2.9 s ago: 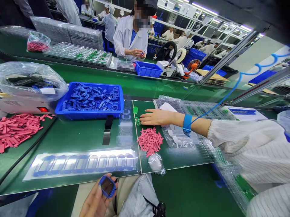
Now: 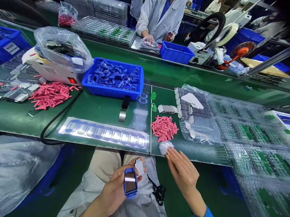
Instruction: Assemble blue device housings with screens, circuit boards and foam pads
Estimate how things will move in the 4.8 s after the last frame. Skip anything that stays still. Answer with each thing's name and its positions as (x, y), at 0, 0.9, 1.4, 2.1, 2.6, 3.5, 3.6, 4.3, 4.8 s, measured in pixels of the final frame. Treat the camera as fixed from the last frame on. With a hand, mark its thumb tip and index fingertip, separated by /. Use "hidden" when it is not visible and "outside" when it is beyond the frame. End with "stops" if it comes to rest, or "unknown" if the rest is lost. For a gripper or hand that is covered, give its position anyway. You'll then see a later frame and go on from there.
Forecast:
blue watch housing with screen: (130, 183) (12, 211) outside outside (9, 174) (90, 178) (108, 170) (119, 171) (130, 172)
white backlight plate: (140, 167) (81, 162) (1, 169) (2, 170) (32, 177) (129, 159) (140, 157) (155, 167) (132, 172)
left hand: (124, 173)/(134, 171) outside/(33, 195) outside outside (13, 173)/(14, 166) (75, 180)/(94, 163) (97, 171)/(109, 156) (111, 176)/(119, 157) (127, 179)/(128, 161)
right hand: (171, 159)/(169, 157) (82, 162)/(73, 157) outside (6, 162)/outside (35, 168)/(25, 180) (134, 158)/(124, 153) (145, 155)/(134, 159) (161, 176)/(153, 159) (139, 180)/(134, 176)

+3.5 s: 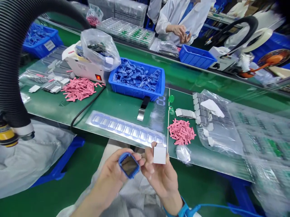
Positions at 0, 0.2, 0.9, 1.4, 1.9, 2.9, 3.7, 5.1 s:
blue watch housing with screen: (129, 165) (144, 161) (155, 163) (161, 166) (161, 164) (167, 164) (167, 169) (155, 168)
white backlight plate: (159, 154) (169, 154) (190, 165) (164, 166) (162, 164) (167, 163) (167, 168) (152, 165)
pink foam strip: hidden hidden hidden hidden hidden (180, 169) (172, 179) hidden
left hand: (118, 165)/(129, 153) (134, 160)/(143, 149) (148, 167)/(152, 151) (162, 172)/(161, 155) (157, 159)/(159, 152) (160, 158)/(165, 152) (161, 163)/(166, 155) (150, 176)/(164, 171)
right hand: (166, 154)/(153, 148) (175, 153)/(163, 155) (197, 174)/(187, 157) (168, 175)/(164, 170) (195, 142)/(192, 136) (190, 171)/(186, 174) (179, 174)/(174, 177) (152, 171)/(156, 165)

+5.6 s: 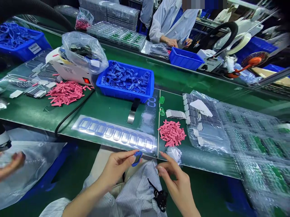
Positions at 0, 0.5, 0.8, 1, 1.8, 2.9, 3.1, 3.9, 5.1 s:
blue watch housing with screen: (137, 159) (145, 194) (147, 184) (148, 176) (151, 149) (156, 124) (159, 111) (45, 160) (1, 197)
blue-rimmed clear screen cover: hidden hidden (161, 121) (155, 145) (155, 140) hidden hidden (96, 160) (25, 161)
clear backing film: hidden hidden (159, 128) (155, 129) (155, 137) (165, 128) hidden hidden hidden
left hand: (137, 156)/(140, 150) (144, 178)/(148, 181) unknown
right hand: (159, 167)/(159, 153) (170, 149)/(165, 136) (163, 136)/(163, 127) (157, 153)/(162, 137) (155, 153)/(156, 142) (167, 159)/(170, 144) (173, 164)/(177, 148) (92, 156)/(84, 157) (30, 152)/(19, 160)

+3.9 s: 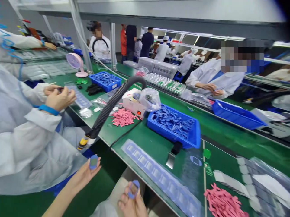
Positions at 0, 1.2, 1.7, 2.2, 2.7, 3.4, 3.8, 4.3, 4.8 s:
blue watch housing with screen: (93, 162) (63, 178) (88, 164) (169, 188) (203, 204) (199, 207) (203, 211) (204, 208) outside
blue-rimmed clear screen cover: (133, 189) (86, 156) (100, 182) (203, 200) outside (199, 200) (200, 204) (203, 204) hidden
left hand: (94, 162)/(97, 154) (64, 174)/(68, 166) (88, 164)/(92, 157) (164, 181)/(170, 179) (193, 192)/(202, 190) (191, 202)/(190, 191) (196, 211)/(200, 199) (198, 210)/(209, 207) outside
right hand: (132, 183)/(122, 179) (91, 151)/(83, 154) (105, 176)/(95, 180) (213, 203)/(191, 190) outside/(239, 216) outside/(207, 194) outside/(210, 199) outside/(213, 206) outside

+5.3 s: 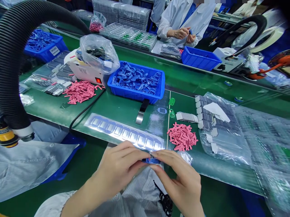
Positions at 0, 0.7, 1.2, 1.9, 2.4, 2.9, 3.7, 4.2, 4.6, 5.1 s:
blue watch housing with screen: (152, 160) (150, 167) (149, 166) (150, 166) (151, 170) (155, 166) (161, 170) (149, 175) (144, 176) (151, 164)
white backlight plate: hidden hidden hidden hidden (153, 167) (156, 166) (161, 170) (149, 174) (144, 175) (152, 164)
pink foam strip: hidden (143, 168) hidden hidden hidden (149, 167) (164, 179) (152, 183) (148, 184) (155, 173)
green circuit board: (172, 113) (172, 113) (172, 113) (172, 113) (172, 113) (172, 113) (172, 113) (171, 111) (172, 110) (163, 149)
left hand: (145, 160)/(154, 158) (142, 169)/(148, 167) (145, 166)/(142, 169) (148, 169)/(148, 165) (147, 172)/(152, 166) (150, 173)/(148, 151) (158, 160)/(161, 149) (145, 166)/(150, 161) (140, 166)/(146, 161) (144, 157)/(152, 151)
right hand: (152, 163)/(153, 157) (155, 167)/(154, 163) (156, 171)/(154, 167) (148, 165)/(155, 161) (158, 171)/(156, 168) (159, 166)/(156, 156) (170, 131)/(171, 125) (169, 109)/(175, 108) (168, 107)/(173, 108) (155, 158)/(161, 146)

